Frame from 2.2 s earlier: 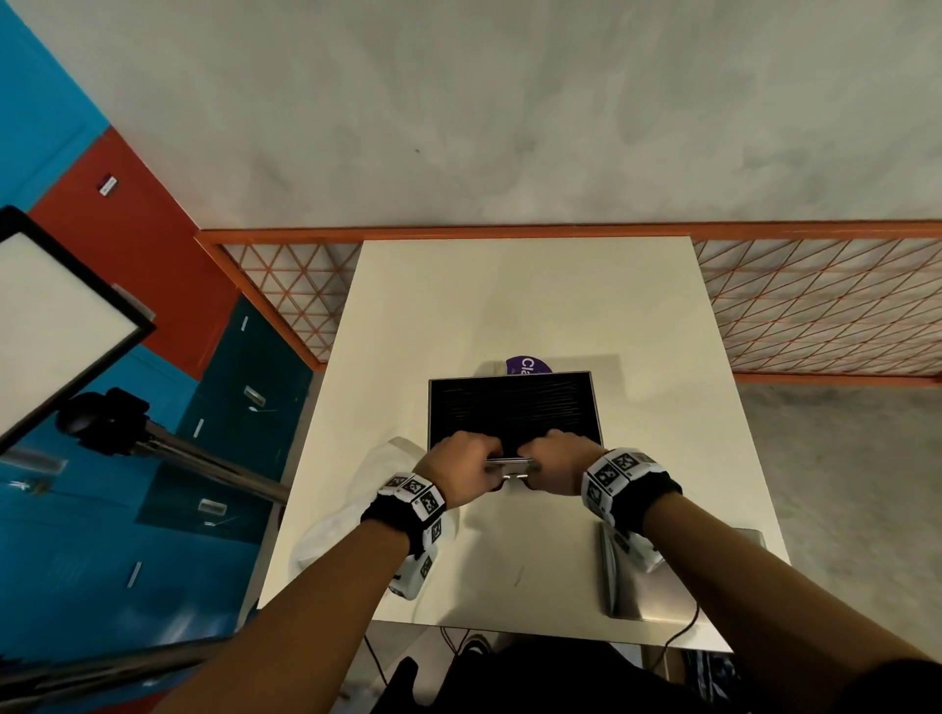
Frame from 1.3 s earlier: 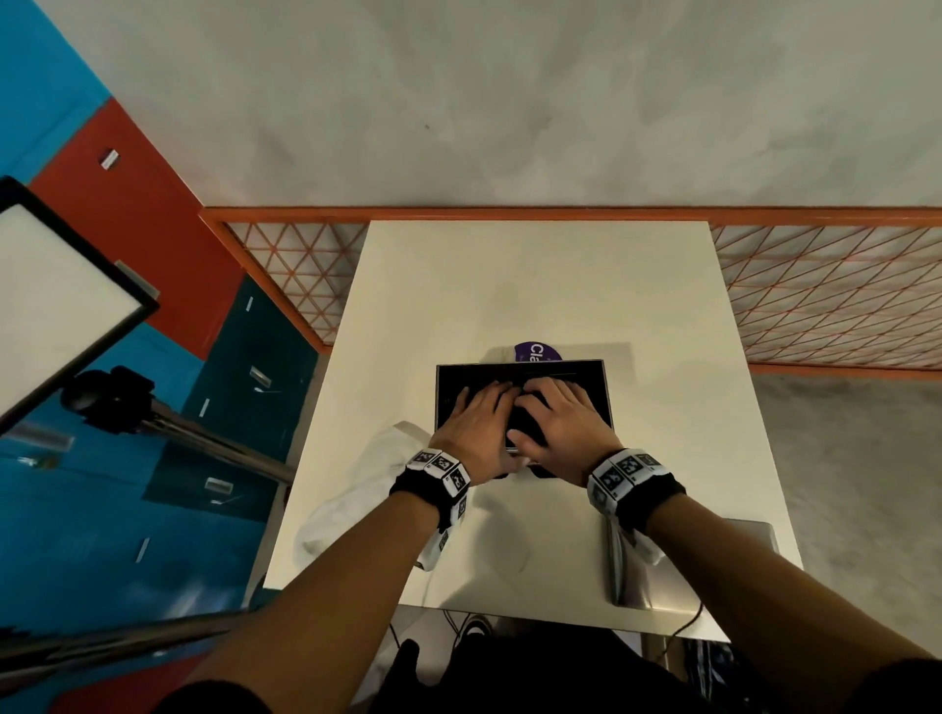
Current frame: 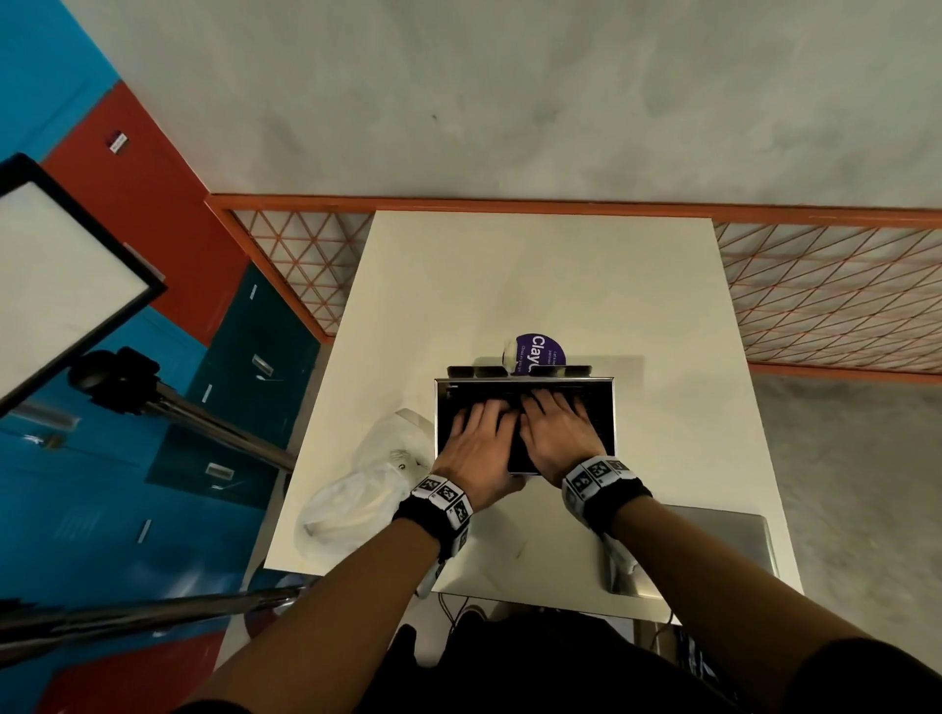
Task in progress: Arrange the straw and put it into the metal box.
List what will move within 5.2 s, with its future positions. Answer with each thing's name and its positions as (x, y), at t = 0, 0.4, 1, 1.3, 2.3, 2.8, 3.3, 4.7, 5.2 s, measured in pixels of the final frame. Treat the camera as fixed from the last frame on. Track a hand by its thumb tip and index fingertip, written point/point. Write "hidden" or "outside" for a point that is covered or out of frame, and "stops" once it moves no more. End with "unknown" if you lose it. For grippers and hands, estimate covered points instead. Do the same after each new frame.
left hand: (527, 480)/(515, 418) (532, 469)/(511, 399) (531, 466)/(506, 415) (532, 473)/(506, 422) (532, 477)/(508, 422) (536, 477)/(508, 396) (531, 474)/(507, 405) (528, 471)/(506, 426) (530, 470)/(508, 421)
right hand: (523, 420)/(524, 403) (521, 412)/(523, 404) (517, 401)/(520, 382) (516, 407)/(515, 387) (515, 408)/(510, 389) (513, 420)/(516, 402) (514, 474)/(518, 405) (542, 481)/(532, 428) (537, 472)/(526, 417)

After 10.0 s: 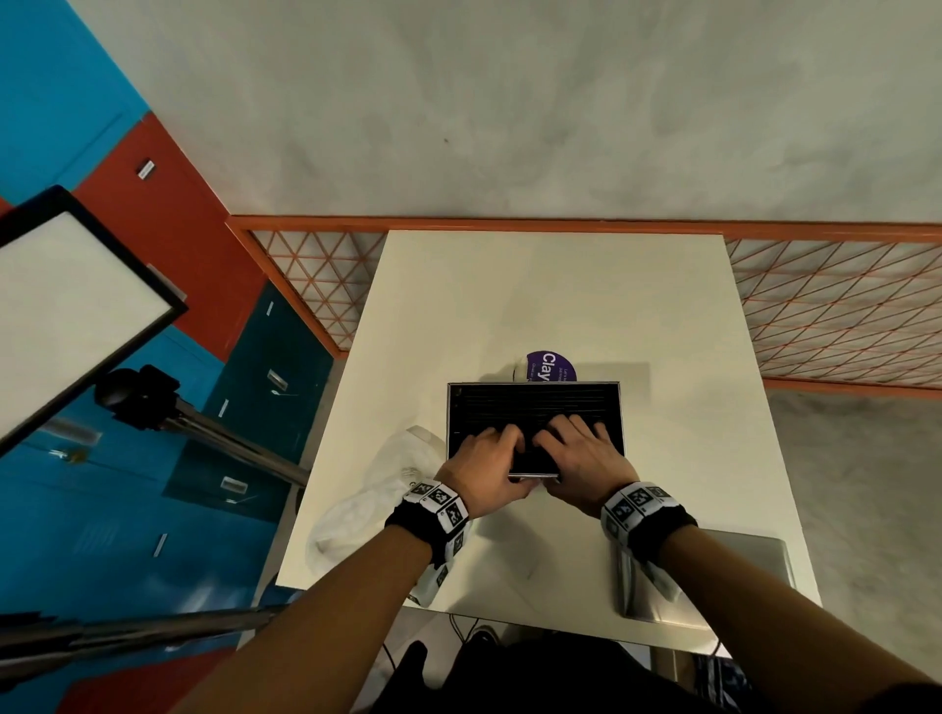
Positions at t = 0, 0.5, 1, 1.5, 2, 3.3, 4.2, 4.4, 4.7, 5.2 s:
left hand: (537, 477)/(517, 445) (530, 479)/(515, 440) (526, 478)/(515, 451) (526, 477)/(516, 439) (524, 479)/(513, 462) (521, 489)/(513, 468) (519, 488)/(513, 465) (519, 492)/(512, 471) (517, 493)/(514, 473) (516, 480)/(507, 469)
right hand: (548, 485)/(540, 449) (545, 483)/(536, 448) (546, 481)/(535, 445) (544, 483)/(530, 455) (548, 479)/(533, 449) (549, 492)/(528, 465) (542, 496)/(527, 463) (536, 497)/(527, 472) (533, 500)/(525, 471) (540, 488)/(525, 457)

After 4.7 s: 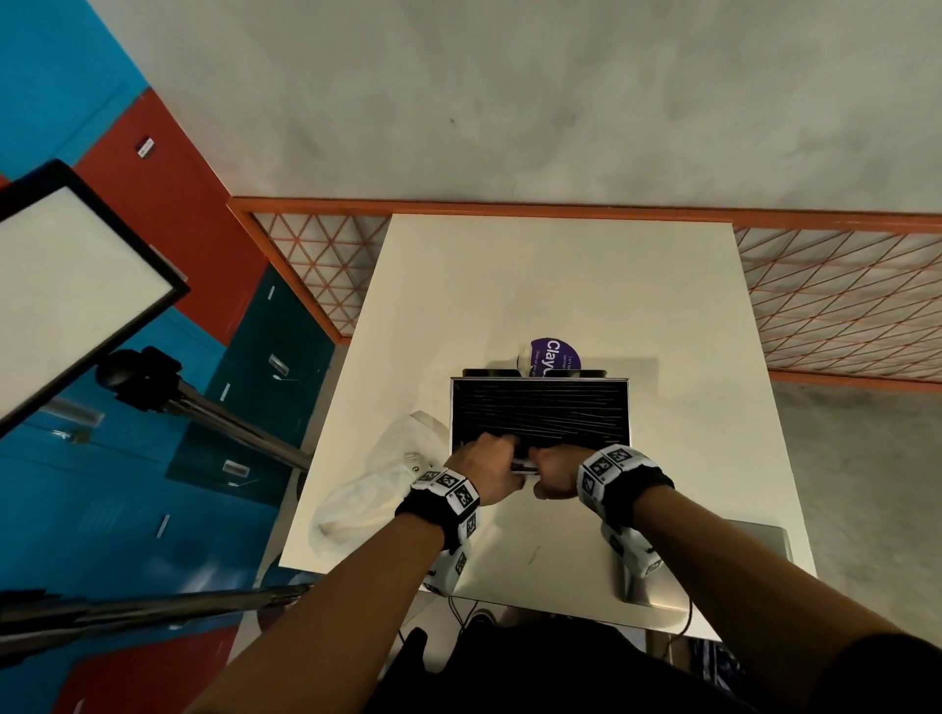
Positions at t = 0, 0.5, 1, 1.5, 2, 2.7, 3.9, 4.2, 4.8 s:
rectangular metal box: (540, 424) (539, 414) (539, 417) (539, 407) (539, 402) (538, 402) (537, 378) (534, 387) (544, 402)
bunch of black straws: (540, 420) (539, 409) (539, 413) (539, 402) (539, 389) (538, 390) (535, 372) (532, 381) (542, 394)
left hand: (521, 479)/(518, 458) (520, 466)/(511, 455) (521, 471)/(512, 455) (522, 458)/(510, 449) (529, 442)/(521, 409) (527, 437)/(523, 397) (453, 400)/(448, 397) (451, 404)/(450, 399) (458, 409)/(454, 396)
right hand: (537, 485)/(529, 456) (544, 473)/(529, 443) (545, 481)/(545, 469) (549, 469)/(539, 459) (542, 427)/(544, 426) (546, 418)/(544, 403) (625, 357)/(630, 358) (624, 365)/(630, 371) (542, 416)/(551, 408)

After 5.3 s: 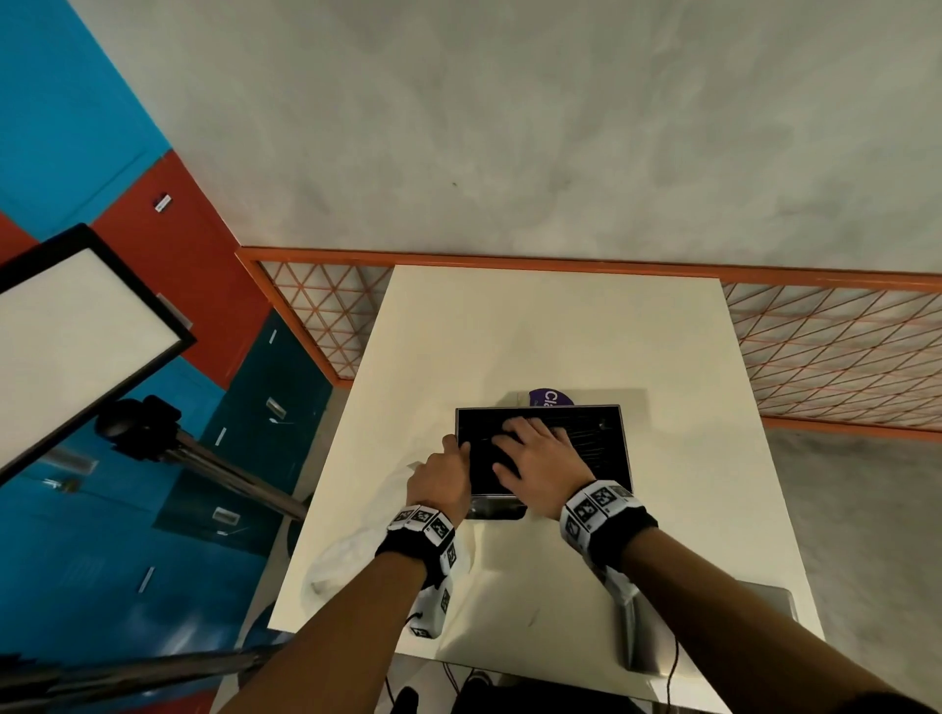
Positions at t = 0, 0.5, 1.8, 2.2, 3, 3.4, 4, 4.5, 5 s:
left hand: (467, 445)/(455, 453) (467, 441)/(454, 451) (466, 445)/(454, 456) (466, 445)/(454, 456) (465, 443)/(454, 453) (466, 438)/(454, 449) (465, 437)/(453, 450) (467, 431)/(452, 443) (515, 456)/(512, 452)
right hand: (494, 465)/(495, 439) (541, 442)/(544, 416) (574, 434)/(593, 431) (574, 432)/(592, 434) (566, 443)/(596, 434) (565, 439)/(593, 438) (566, 435)/(592, 432) (568, 438)/(586, 422) (525, 488)/(526, 463)

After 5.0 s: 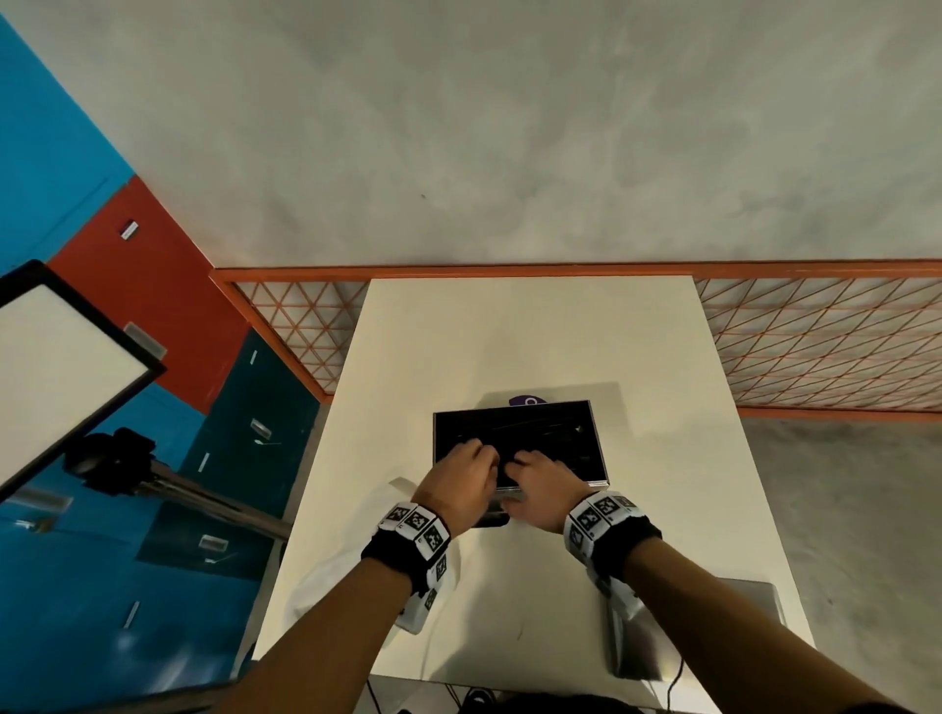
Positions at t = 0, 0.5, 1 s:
left hand: (492, 467)/(489, 464) (476, 445)/(490, 425) (433, 454)/(427, 459)
right hand: (503, 500)/(505, 474) (597, 437)/(596, 431) (593, 441)/(600, 447)

